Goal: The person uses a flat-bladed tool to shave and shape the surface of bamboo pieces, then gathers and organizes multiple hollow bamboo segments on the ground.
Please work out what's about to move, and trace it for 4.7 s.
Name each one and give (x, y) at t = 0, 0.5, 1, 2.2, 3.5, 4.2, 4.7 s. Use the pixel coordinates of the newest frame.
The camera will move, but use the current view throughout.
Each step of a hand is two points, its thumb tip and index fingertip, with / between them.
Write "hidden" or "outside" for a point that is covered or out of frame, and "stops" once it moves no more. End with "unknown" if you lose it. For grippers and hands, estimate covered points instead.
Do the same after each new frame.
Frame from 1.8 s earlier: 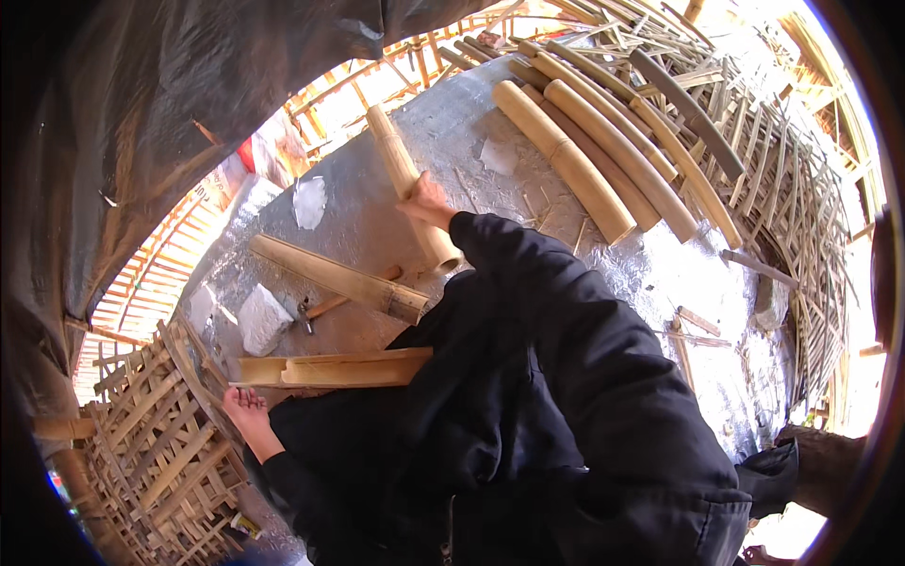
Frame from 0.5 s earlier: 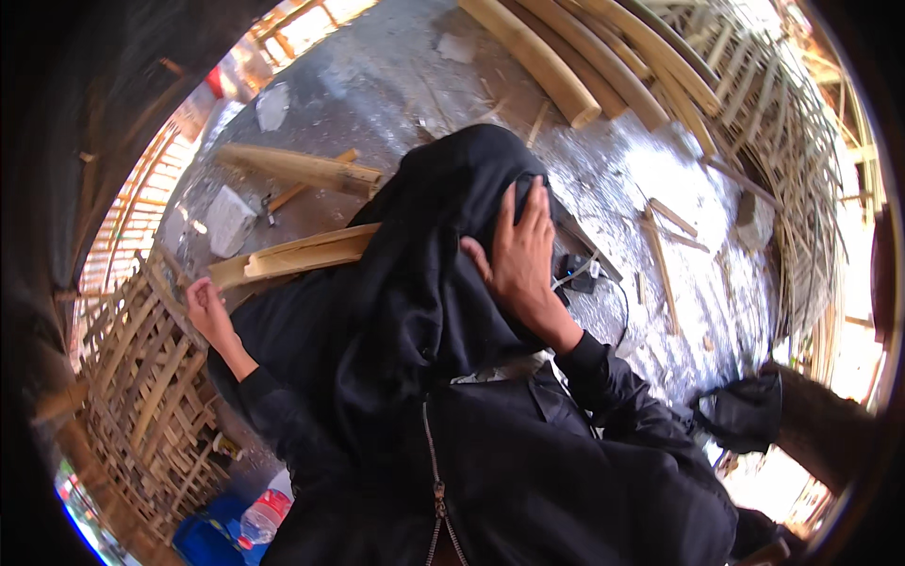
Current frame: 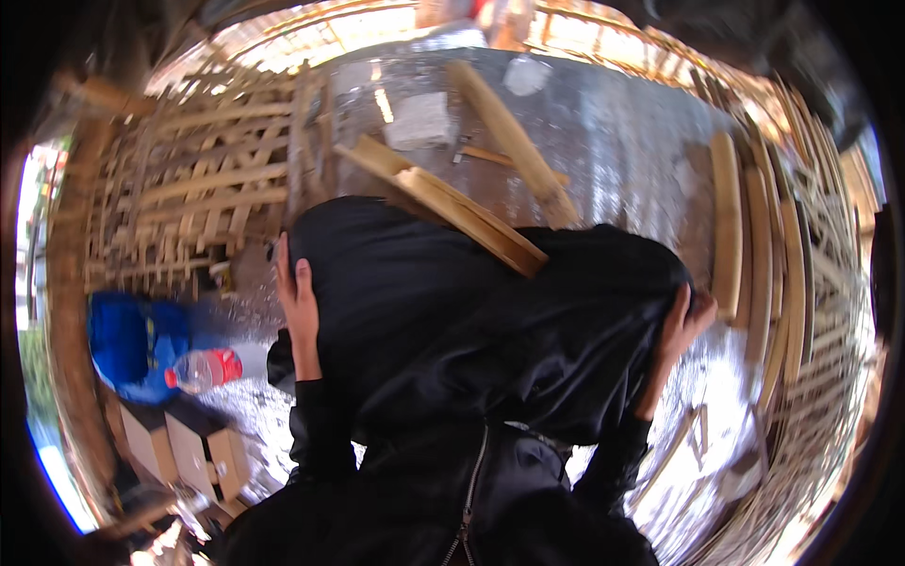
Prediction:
split bamboo half with notched end: (450, 207) (450, 207) (450, 207) (433, 197) (431, 196) (430, 195) (418, 192)
long split bamboo piece: (515, 141) (515, 141) (515, 141) (500, 126) stops
left hand: (301, 260)/(285, 235) (306, 291)/(296, 292) (264, 286)/(261, 291) (375, 164)/(369, 168) (379, 164)/(369, 166) (380, 161)/(365, 166) (368, 158)/(349, 161)
right hand: (684, 286)/(698, 291) (672, 323)/(701, 295) (654, 202)/(663, 166) (534, 199)/(550, 168) (521, 199)/(540, 168) stops

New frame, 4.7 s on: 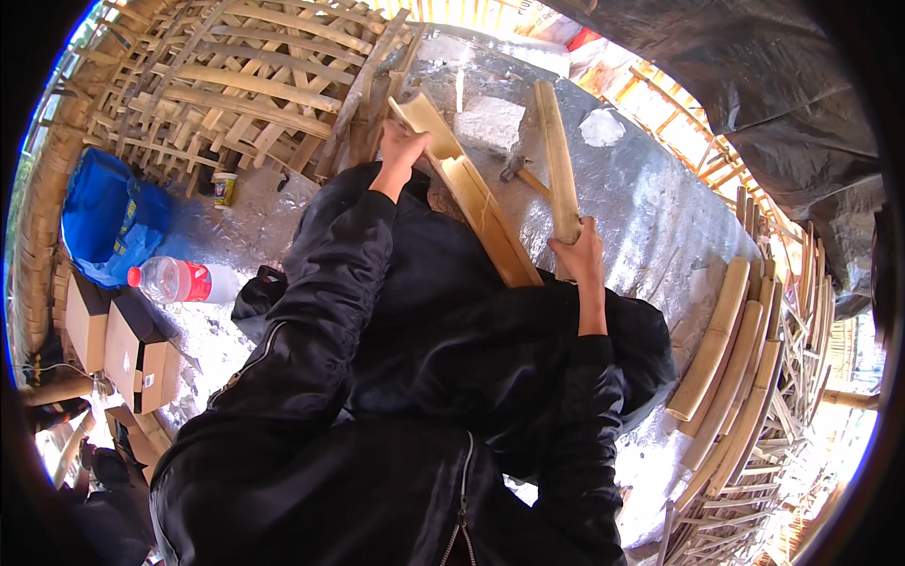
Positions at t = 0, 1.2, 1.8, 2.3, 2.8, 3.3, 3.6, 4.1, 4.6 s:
split bamboo half with notched end: (470, 192) (451, 78) (458, 91) stops
long split bamboo piece: (559, 164) (559, 152) (569, 148) (613, 130) (654, 129) (623, 111) (620, 117) (587, 86) (513, 89)
left hand: (427, 133)/(406, 126) (450, 28)/(449, 20) (447, 51)/(449, 24) (412, 138)/(413, 129) (427, 157)/(426, 156) (499, 136)/(499, 120) (619, 74)/(605, 64) (603, 140)/(600, 95) (550, 125)/(543, 83)
right hand: (550, 239)/(579, 221) (550, 247)/(578, 222) (565, 242)/(589, 224) (578, 224)/(610, 211) (587, 227)/(620, 216) (555, 223)/(585, 198) (547, 241)/(564, 202) (546, 272)/(574, 247) (584, 451)/(599, 444)

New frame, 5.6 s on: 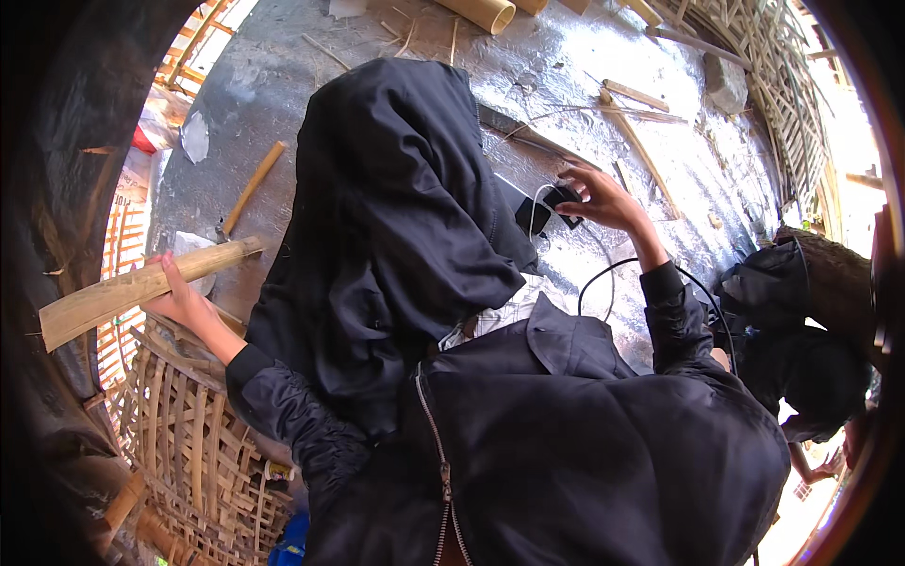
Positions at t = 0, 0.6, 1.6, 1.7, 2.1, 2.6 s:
small black device with cable: (564, 204) (573, 217) (542, 199) (537, 203) (539, 210) (566, 235)
right hand: (560, 209)/(562, 176) (577, 211)/(577, 195) (535, 218)/(539, 169) (526, 225)/(537, 166) (539, 235)/(552, 184) (566, 261)/(581, 211)

